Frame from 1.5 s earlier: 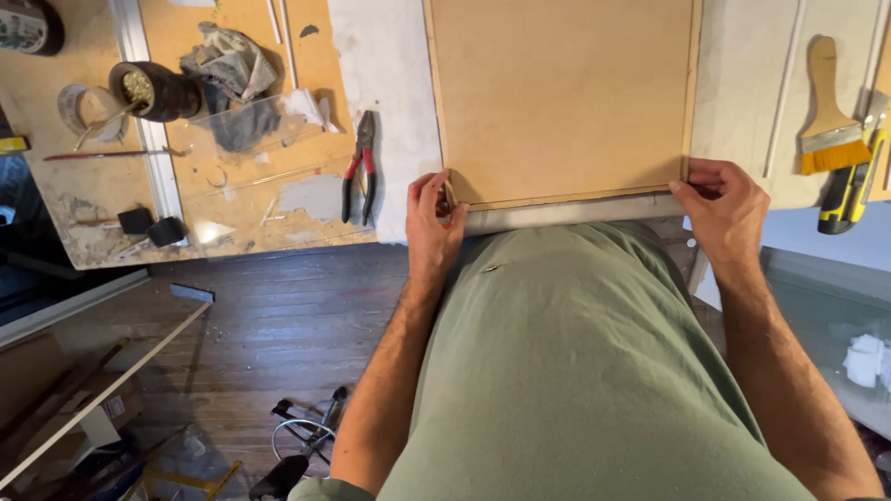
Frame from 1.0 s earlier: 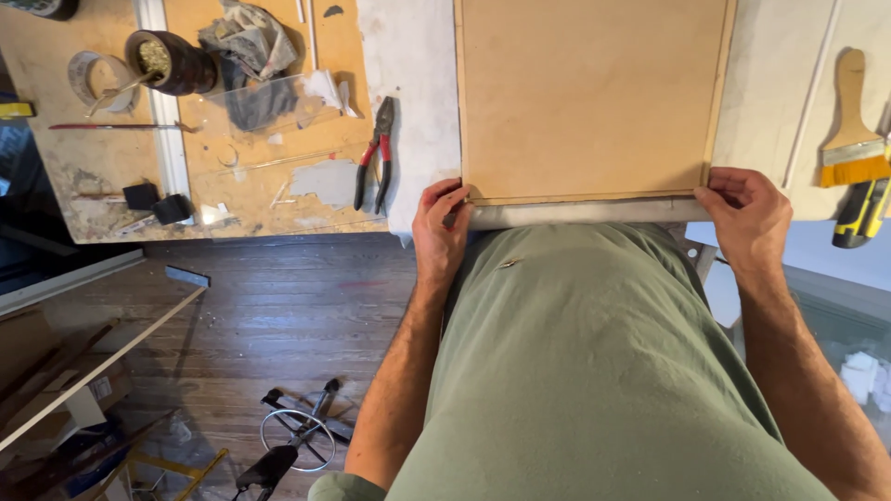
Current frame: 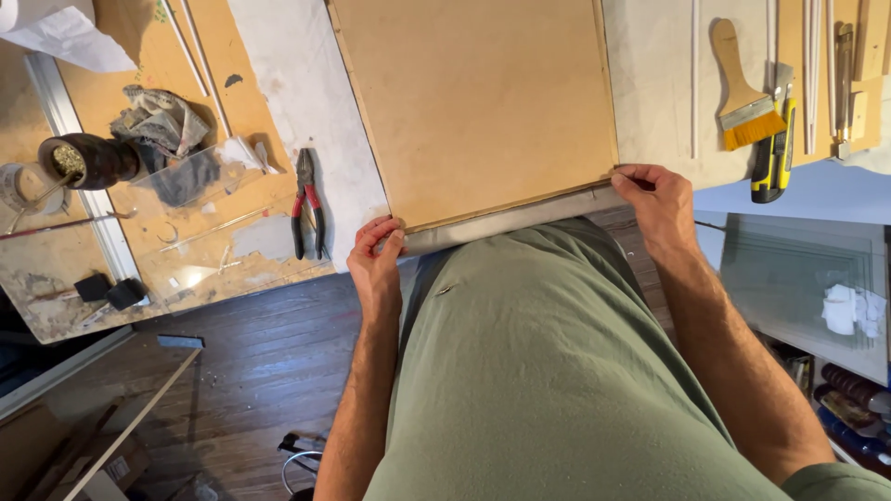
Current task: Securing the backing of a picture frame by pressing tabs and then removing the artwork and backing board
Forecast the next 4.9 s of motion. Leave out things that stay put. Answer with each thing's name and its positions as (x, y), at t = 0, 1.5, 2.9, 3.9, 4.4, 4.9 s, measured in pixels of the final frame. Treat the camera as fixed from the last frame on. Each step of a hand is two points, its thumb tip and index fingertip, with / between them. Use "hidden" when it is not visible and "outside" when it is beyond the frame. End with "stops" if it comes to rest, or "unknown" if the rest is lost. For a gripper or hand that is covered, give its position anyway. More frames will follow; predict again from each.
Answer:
wooden picture frame: (480, 84) (476, 81) outside outside outside outside
brown and white backing board: (480, 84) (476, 81) outside outside hidden hidden
left hand: (401, 232)/(397, 223) (398, 223)/(382, 209) (411, 64)/(365, 6) (349, 120)/(350, 99) (544, 81)/(557, 11) outside
right hand: (610, 177)/(614, 172) (610, 170)/(628, 169) (530, 36)/outside (487, 121)/(507, 62) outside outside

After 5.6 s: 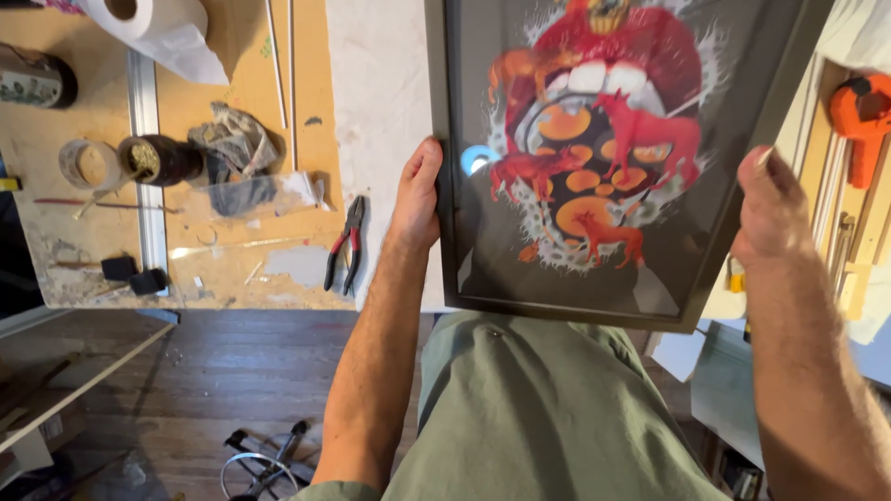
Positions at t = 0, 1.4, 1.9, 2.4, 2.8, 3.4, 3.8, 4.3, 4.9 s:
wooden picture frame: (599, 139) (596, 219) (593, 209) (594, 192) (589, 150) (576, 142) (572, 139) (559, 165) (562, 182)
art print with dark gray back: (599, 139) (596, 213) (593, 203) (594, 186) (589, 150) (576, 142) (572, 139) (559, 165) (562, 182)
left hand: (432, 140)/(430, 173) (402, 162)/(448, 139) (372, 172)/(437, 139) (383, 162)/(432, 130) (397, 152)/(431, 146) (385, 161)/(403, 144) (379, 153)/(411, 132) (373, 146)/(394, 125) (356, 168)/(388, 128)

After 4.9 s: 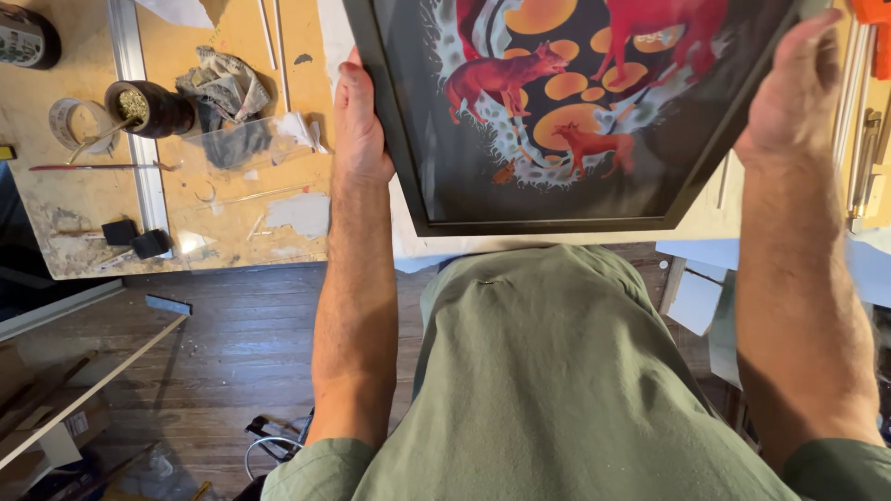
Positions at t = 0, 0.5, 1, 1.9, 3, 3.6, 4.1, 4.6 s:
wooden picture frame: (564, 70) (584, 75) (586, 78) (582, 65) (601, 13) (555, 15) (552, 10) outside
brown and white backing board: hidden hidden hidden hidden (606, 7) (558, 6) (555, 4) (647, 4)
art print with dark gray back: (564, 70) (584, 75) (586, 78) (582, 65) hidden hidden hidden hidden
left hand: (344, 67)/(375, 35) (340, 87)/(390, 39) (354, 84)/(394, 41) (402, 70)/(417, 75) outside outside outside outside
right hand: (826, 19)/outside outside (881, 50)/outside (766, 32)/(760, 47) outside outside outside outside

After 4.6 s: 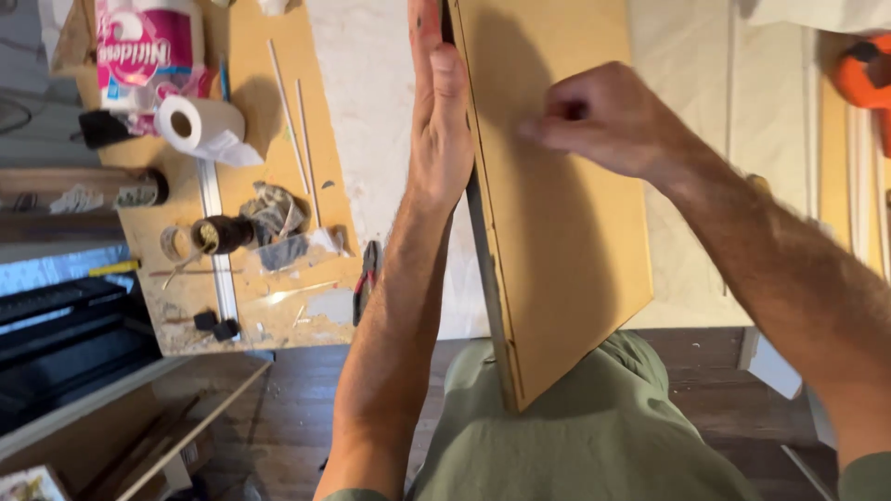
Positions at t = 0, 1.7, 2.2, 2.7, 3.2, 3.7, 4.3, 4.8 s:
wooden picture frame: (543, 174) (524, 173) (513, 156) (521, 164) (530, 175) stops
brown and white backing board: (557, 174) (724, 214) (694, 109) (670, 23) outside hidden hidden hidden
art print with dark gray back: hidden (521, 175) (511, 157) (505, 173) (527, 172) stops
left hand: (436, 55)/outside (380, 89)/(372, 45) (373, 116)/(379, 101) (391, 129)/(388, 116) (374, 201)/(371, 190) (389, 238)/(388, 229) (391, 239)/(391, 226) (417, 279)/(416, 263)
right hand: (530, 131)/(571, 140) (831, 83)/(846, 130) unknown

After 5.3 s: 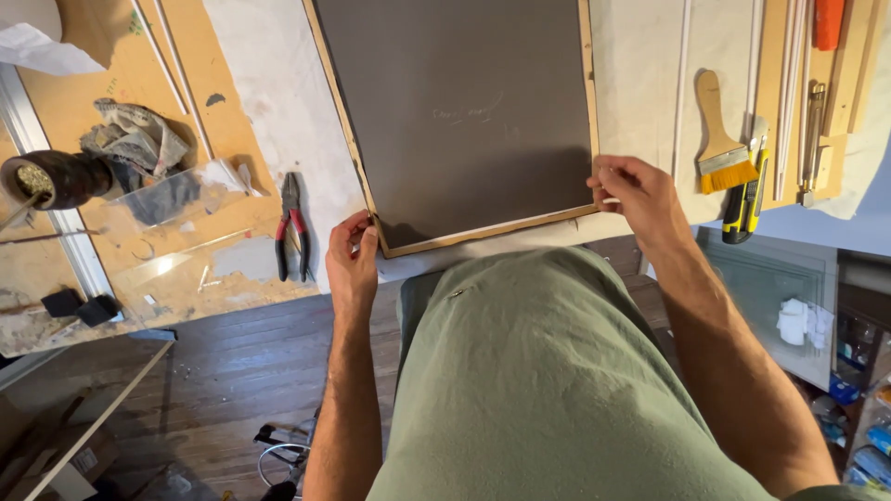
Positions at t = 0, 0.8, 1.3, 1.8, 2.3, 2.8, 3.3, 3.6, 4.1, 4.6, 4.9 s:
art print with dark gray back: (466, 104) (463, 99) (474, 101) (479, 108) (476, 84) (468, 75) (471, 74) (473, 75) (476, 100) (470, 105) (468, 103)
left hand: (369, 229)/(363, 214) (372, 237)/(362, 224) (371, 239)/(365, 223) (414, 254)/(375, 226) (367, 246)/(369, 229) (386, 237)/(376, 225) (385, 235)/(377, 226) (385, 234)/(379, 226) (371, 243)/(369, 233) (392, 245)/(370, 231) (393, 245)/(370, 231)
right hand: (600, 170)/(600, 162) (598, 135)/(592, 135) (601, 140)/(605, 137) (602, 173)/(610, 160) (597, 175)/(601, 161) (595, 179)/(601, 162) (595, 179)/(601, 164) (596, 181)/(601, 164) (598, 182)/(602, 170) (604, 189)/(610, 178) (598, 201)/(611, 189)

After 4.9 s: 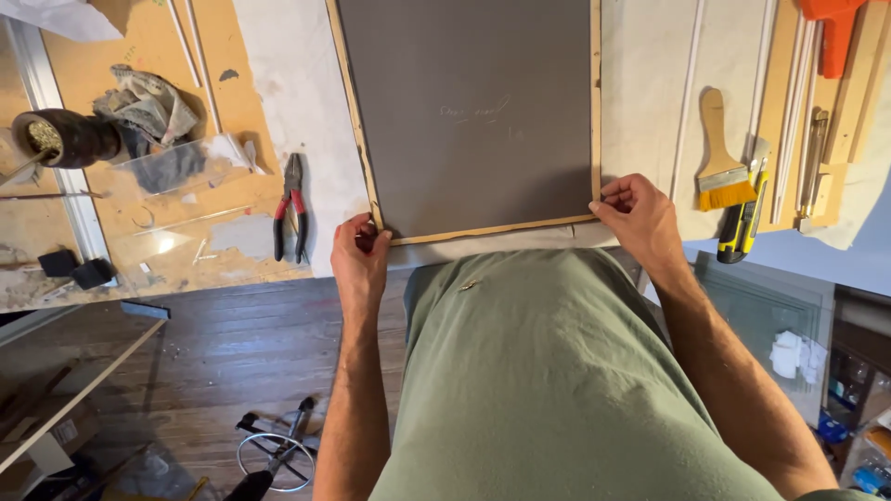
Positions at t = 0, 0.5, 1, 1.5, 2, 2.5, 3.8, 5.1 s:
art print with dark gray back: (473, 100) (470, 99) (476, 101) (477, 99) (472, 78) (476, 72) (472, 36) (472, 36)
left hand: (388, 234)/(366, 218) (390, 234)/(364, 218) (395, 239)/(372, 226) (446, 236)/(449, 237) (491, 230)/(496, 229) (479, 234)/(474, 235) outside (325, 4)/outside
right hand: (594, 207)/(607, 196) (585, 214)/(604, 204) (593, 210)/(610, 204) (562, 215)/(568, 211) (521, 221)/(525, 223) (539, 220)/(542, 219) outside unknown

